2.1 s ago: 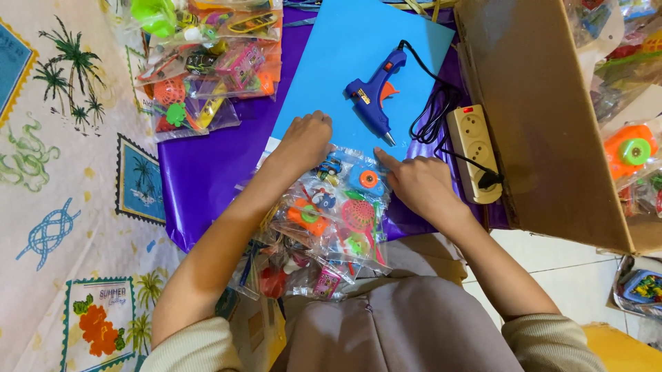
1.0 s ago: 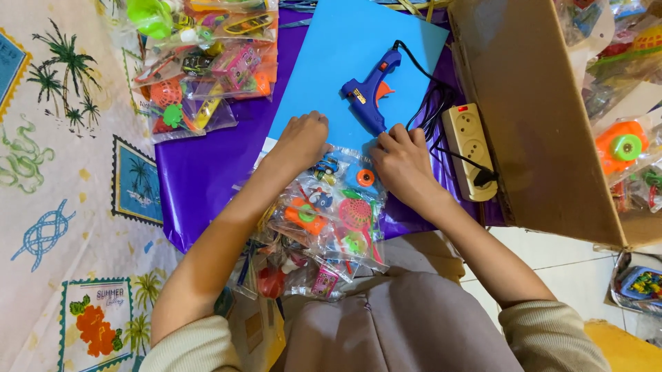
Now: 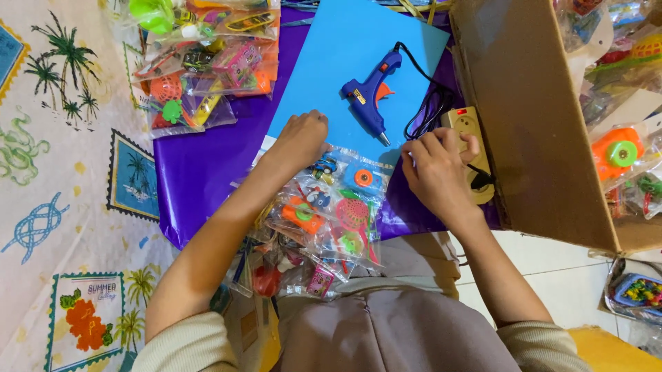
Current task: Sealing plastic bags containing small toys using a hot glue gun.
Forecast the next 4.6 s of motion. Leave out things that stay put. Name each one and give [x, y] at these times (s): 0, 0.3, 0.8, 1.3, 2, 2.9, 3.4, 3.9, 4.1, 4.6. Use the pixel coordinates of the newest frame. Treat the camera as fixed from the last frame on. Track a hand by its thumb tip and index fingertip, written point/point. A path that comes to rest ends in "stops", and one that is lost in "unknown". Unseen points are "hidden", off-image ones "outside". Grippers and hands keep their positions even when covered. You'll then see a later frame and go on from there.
right hand: [408, 153]/[409, 154] [384, 148]/[383, 149] [388, 143]/[382, 149] [412, 153]/[411, 157] [398, 151]/[400, 142] [400, 141]/[402, 147] [407, 146]/[404, 146] [400, 146]/[399, 151] stops

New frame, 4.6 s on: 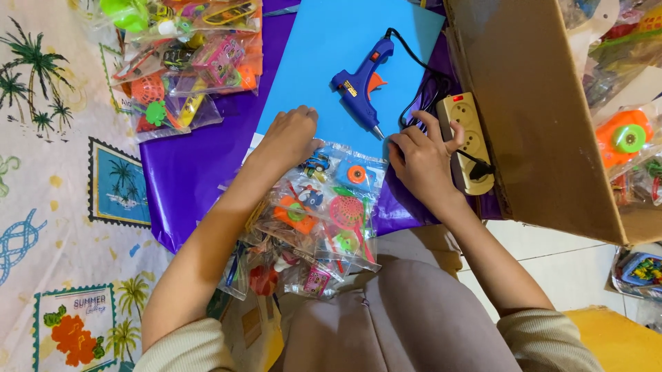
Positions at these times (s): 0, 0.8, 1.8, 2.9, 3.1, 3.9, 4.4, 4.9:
right hand: [395, 142]/[394, 140] [399, 133]/[399, 135] [395, 135]/[394, 140] [399, 135]/[398, 136] [396, 132]/[396, 137] [409, 134]/[407, 137] [398, 129]/[397, 125] [393, 130]/[396, 131]

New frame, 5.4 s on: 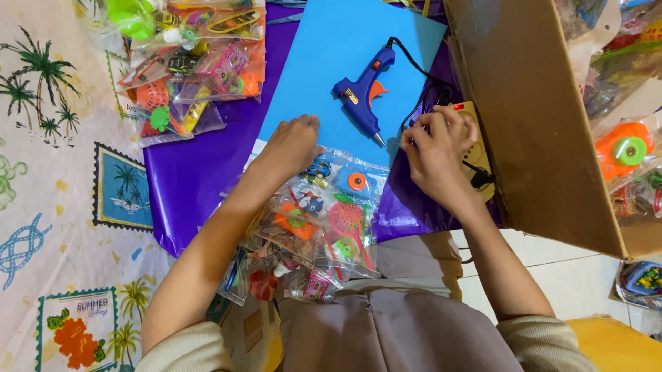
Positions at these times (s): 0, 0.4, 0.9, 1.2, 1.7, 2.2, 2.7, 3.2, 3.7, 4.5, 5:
left hand: [318, 149]/[315, 122] [315, 143]/[315, 122] [310, 136]/[315, 137] [363, 163]/[375, 172] [368, 187]/[379, 177] [382, 203]/[390, 201] [392, 211]/[397, 206] [396, 206]/[399, 207] [390, 204]/[392, 199] [397, 201]/[397, 203] [403, 195]/[403, 189]
right hand: [406, 144]/[410, 146] [412, 155]/[420, 154] [398, 168]/[390, 161] [379, 179]/[375, 166] [379, 188]/[373, 188] [386, 204]/[384, 200] [415, 204]/[412, 199] [401, 217]/[396, 203] [393, 209]/[385, 204] [400, 214]/[398, 200] [436, 176]/[431, 186]

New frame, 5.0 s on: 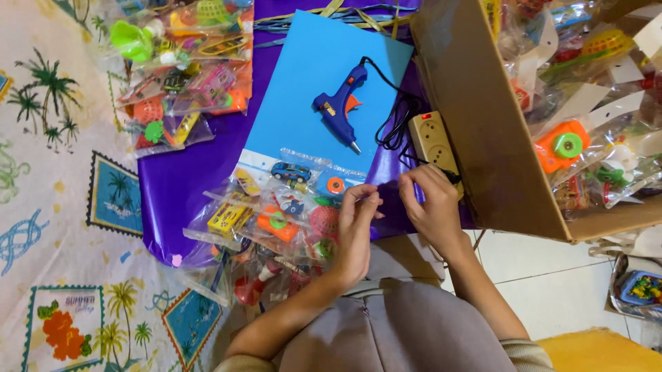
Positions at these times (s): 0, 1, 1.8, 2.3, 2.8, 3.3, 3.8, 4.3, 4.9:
left hand: [374, 192]/[375, 188] [389, 184]/[393, 190] [391, 183]/[394, 189] [400, 185]/[400, 187] [411, 189]/[405, 194] [449, 183]/[454, 176] [434, 181]/[430, 184] [450, 163]/[444, 174] [438, 157]/[442, 162]
right hand: [402, 174]/[399, 184] [400, 180]/[393, 187] [405, 185]/[401, 180] [425, 181]/[452, 187] [525, 166]/[529, 159] [469, 180]/[458, 180] [475, 182]/[451, 174] [489, 167]/[461, 164] [549, 113]/[542, 116]

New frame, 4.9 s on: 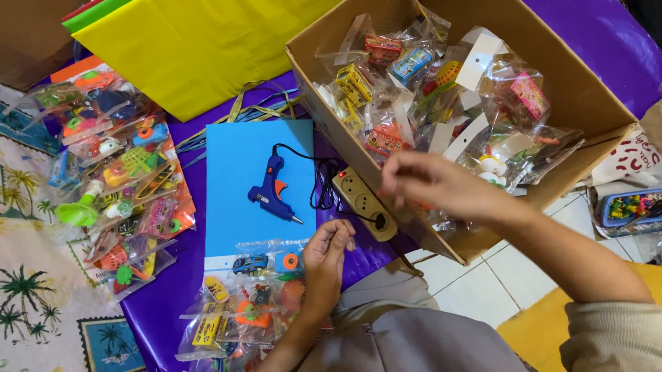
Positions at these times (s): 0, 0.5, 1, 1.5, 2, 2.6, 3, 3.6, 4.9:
small clear plastic bag with tiny pale toys: hidden hidden hidden hidden hidden hidden hidden [379, 102] [300, 243]
left hand: [344, 230]/[349, 232] [335, 222]/[339, 235] [361, 198]/[357, 195] [364, 204]/[368, 209] [359, 184]/[366, 179] [388, 198]/[389, 183] [394, 215]/[404, 209] [368, 240]/[375, 227] [277, 286]/[272, 259]
right hand: [394, 188]/[388, 194] [384, 179]/[383, 188] [367, 198]/[365, 202] [382, 141]/[377, 145] [386, 88]/[377, 63] [383, 88]/[377, 80] [386, 108]/[388, 100] [403, 94]/[397, 97] [308, 245]/[311, 232]

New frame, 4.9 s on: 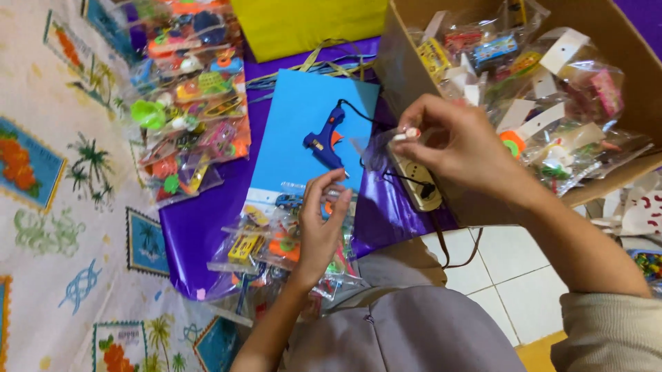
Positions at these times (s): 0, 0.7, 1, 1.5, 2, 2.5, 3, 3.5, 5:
small clear plastic bag with tiny pale toys: [388, 147] [324, 221] [313, 219] [258, 241] [255, 217] [255, 215] [256, 212] [251, 201] [275, 197]
left hand: [346, 192]/[343, 171] [313, 227]/[316, 217] [314, 237]/[312, 224] [253, 237]/[253, 225] [238, 230]/[220, 205] [248, 230]/[233, 208] [249, 225]/[237, 201] [240, 206]/[233, 193] [265, 195]/[255, 169]
right hand: [394, 151]/[402, 136] [334, 210]/[323, 204] [320, 203]/[312, 195] [284, 267]/[257, 228] [267, 219]/[251, 207] [276, 205]/[270, 195] [281, 197]/[272, 196] [268, 185]/[265, 185] [342, 140]/[314, 124]

